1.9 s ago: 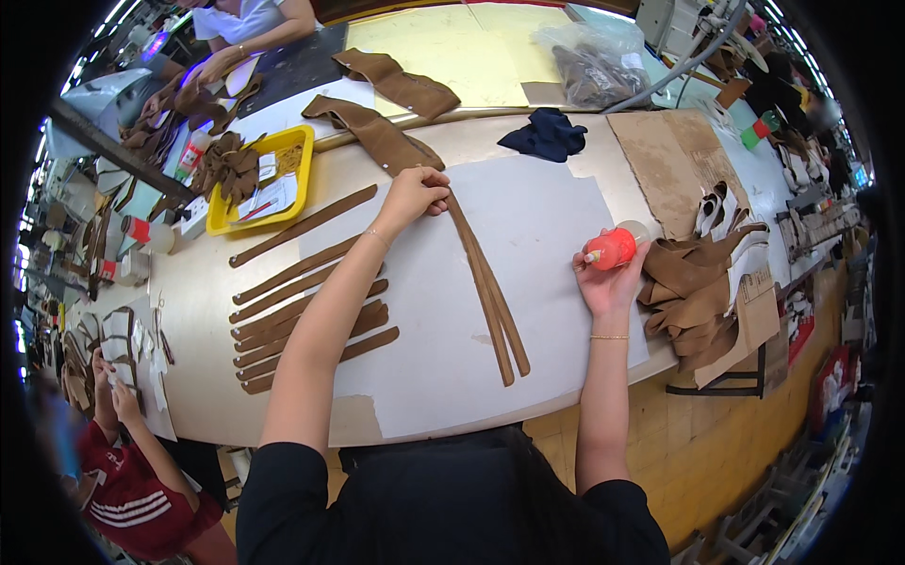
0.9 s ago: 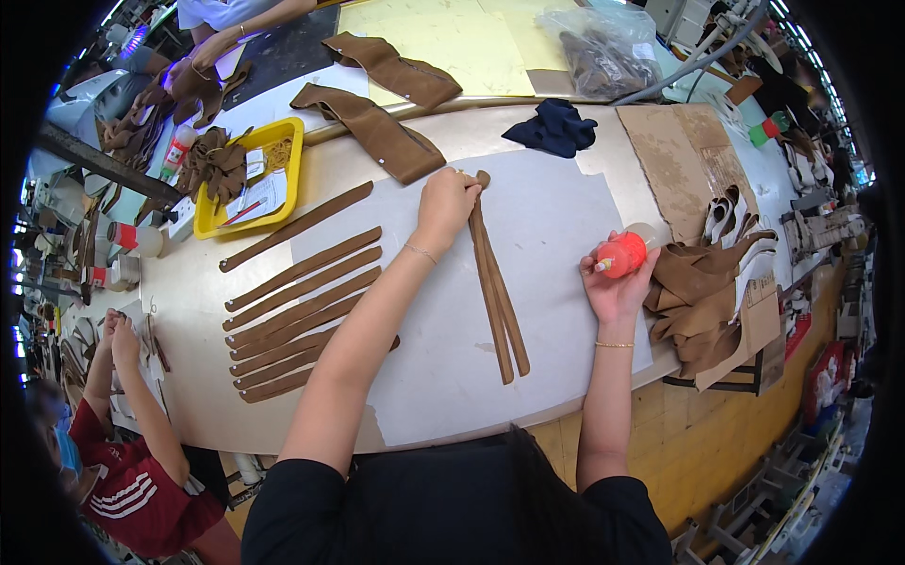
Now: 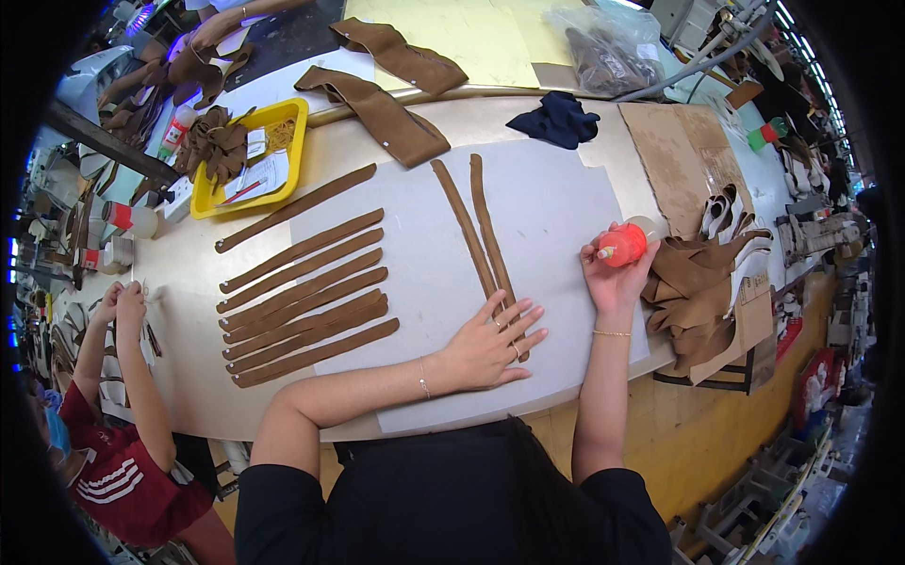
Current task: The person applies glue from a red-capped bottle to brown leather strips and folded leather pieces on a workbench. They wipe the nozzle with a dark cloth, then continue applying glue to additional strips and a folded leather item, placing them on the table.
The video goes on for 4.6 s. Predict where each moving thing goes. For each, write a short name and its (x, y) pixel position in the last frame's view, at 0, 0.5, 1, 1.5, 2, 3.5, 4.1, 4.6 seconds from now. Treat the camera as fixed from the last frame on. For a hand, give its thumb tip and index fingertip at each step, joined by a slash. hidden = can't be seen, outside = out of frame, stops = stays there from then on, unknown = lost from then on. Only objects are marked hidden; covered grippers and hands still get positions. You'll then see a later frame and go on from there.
red-capped glue bottle: (626, 243) (628, 241) (620, 236) (545, 133) (490, 122) (505, 123) (527, 131) (510, 136)
brown leather strip: (493, 254) (498, 258) (509, 270) stops
left hand: (528, 373)/(545, 329) (516, 405)/(540, 379) (496, 266)/(507, 239) (486, 229)/(479, 192) (484, 230)/(478, 196) (476, 222)/(477, 198) (479, 231)/(482, 208) (476, 234)/(480, 210)
right hand: (661, 239)/(621, 224) (663, 242)/(621, 226) (655, 233)/(616, 217) (534, 135)/(537, 125) (463, 141)/(481, 124) (481, 127)/(503, 119) (510, 130)/(521, 126) (489, 140)/(506, 127)

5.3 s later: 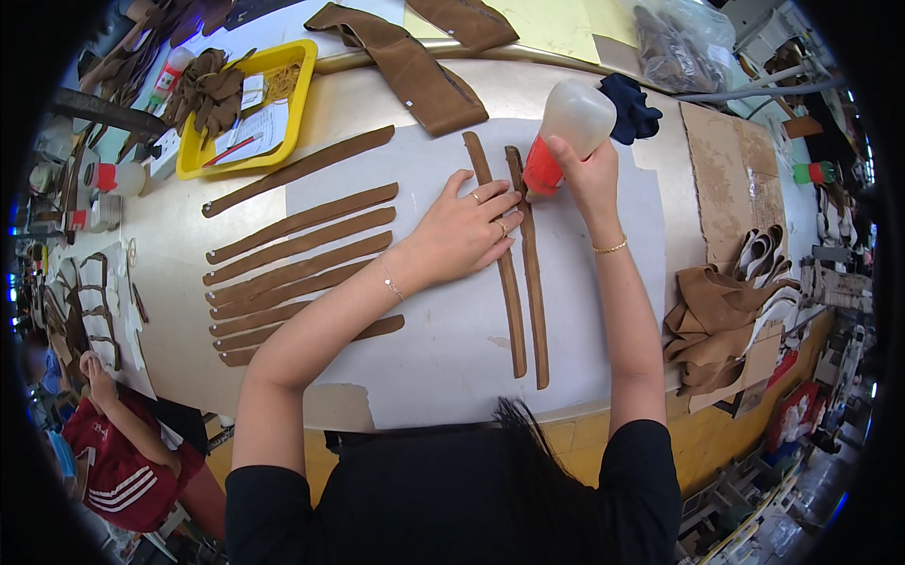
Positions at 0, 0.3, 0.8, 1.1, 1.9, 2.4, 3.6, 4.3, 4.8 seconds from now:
red-capped glue bottle: (568, 133) (565, 154) (563, 193) (567, 219) (569, 283) (572, 332) (610, 380) (665, 308) (660, 303)
left hand: (504, 241)/(517, 216) (503, 242)/(516, 215) (509, 243)/(517, 214) (515, 251)/(519, 212) (517, 250)/(517, 207) (516, 242)/(517, 206) (503, 378)/(530, 368) (502, 163)/(494, 132) (509, 161)/(509, 141)
right hand: (544, 137)/(561, 124) (538, 164)/(557, 146) (537, 212)/(549, 183) (541, 242)/(553, 209) (542, 310)/(555, 272) (551, 356)/(560, 316) (624, 398)/(616, 347) (693, 321)/(658, 280) (687, 320)/(654, 279)

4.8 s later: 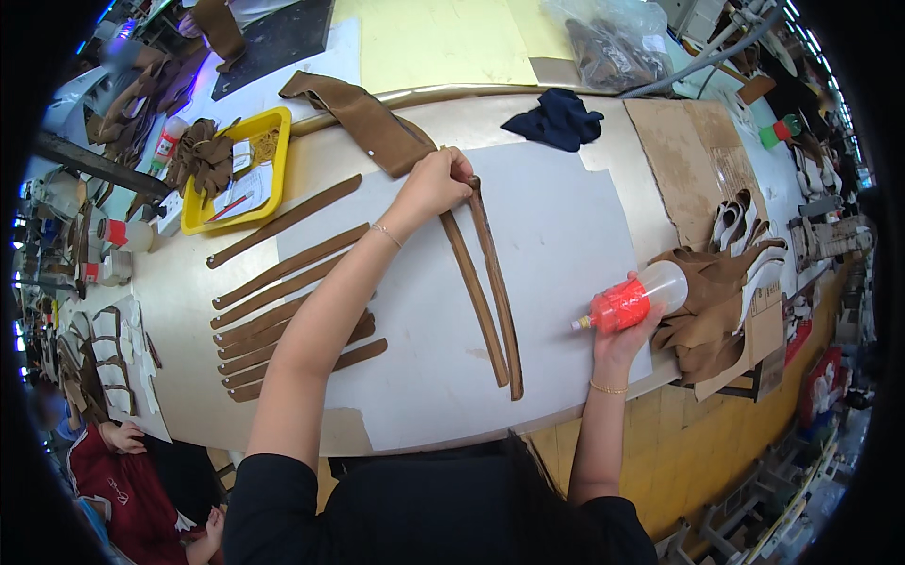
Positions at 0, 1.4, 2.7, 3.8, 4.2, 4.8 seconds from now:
red-capped glue bottle: (638, 297) (536, 144) (454, 119) (472, 153) (486, 187) (507, 239)
brown leather strip: (498, 285) (434, 93) hidden hidden hidden hidden
left hand: (469, 191)/(467, 173) (442, 237)/(437, 197) (436, 231)/(438, 199) (432, 229)/(439, 204) (432, 225)/(439, 199) (432, 220)/(438, 196)
right hand: (667, 306)/(630, 276) (531, 144)/(528, 133) (426, 136)/(454, 118) (444, 170)/(470, 152) (460, 208)/(480, 186) (481, 265)/(498, 239)

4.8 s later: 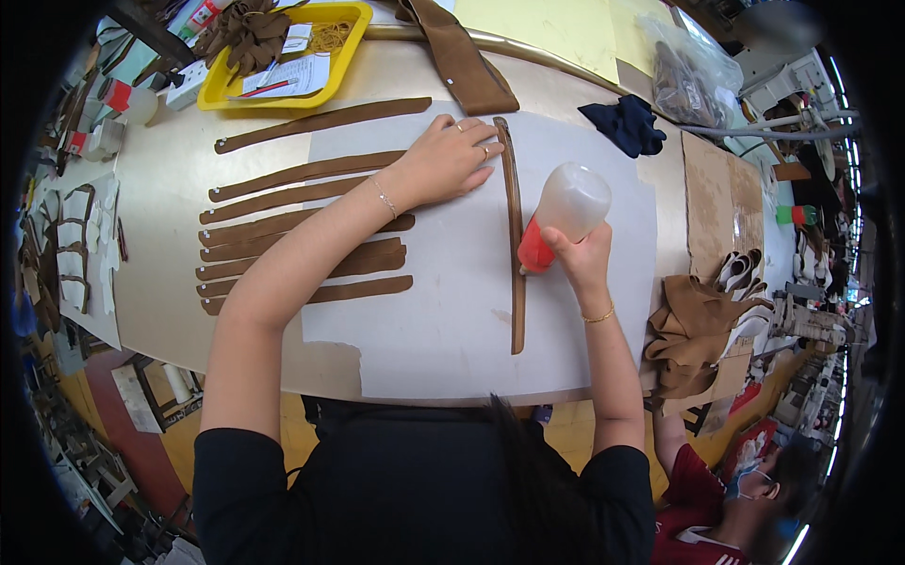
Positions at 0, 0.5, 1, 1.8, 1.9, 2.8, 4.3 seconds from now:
red-capped glue bottle: (566, 213) (565, 256) (569, 301) (682, 299) (679, 288) (655, 274) (650, 266)
brown leather strip: (516, 234) (516, 234) (516, 234) (516, 234) (516, 234) (512, 238) (560, 54)
left hand: (486, 169)/(499, 148) (487, 166)/(499, 145) (486, 163)/(497, 142) (489, 138)/(490, 120) (489, 132)/(489, 108) (499, 141)/(497, 123) (430, 35)/(425, 35)
right hand: (540, 229)/(551, 211) (539, 275)/(549, 251) (543, 319)/(555, 294) (711, 319)/(675, 273) (710, 306)/(676, 262) (684, 281)/(649, 252) (681, 276)/(649, 245)

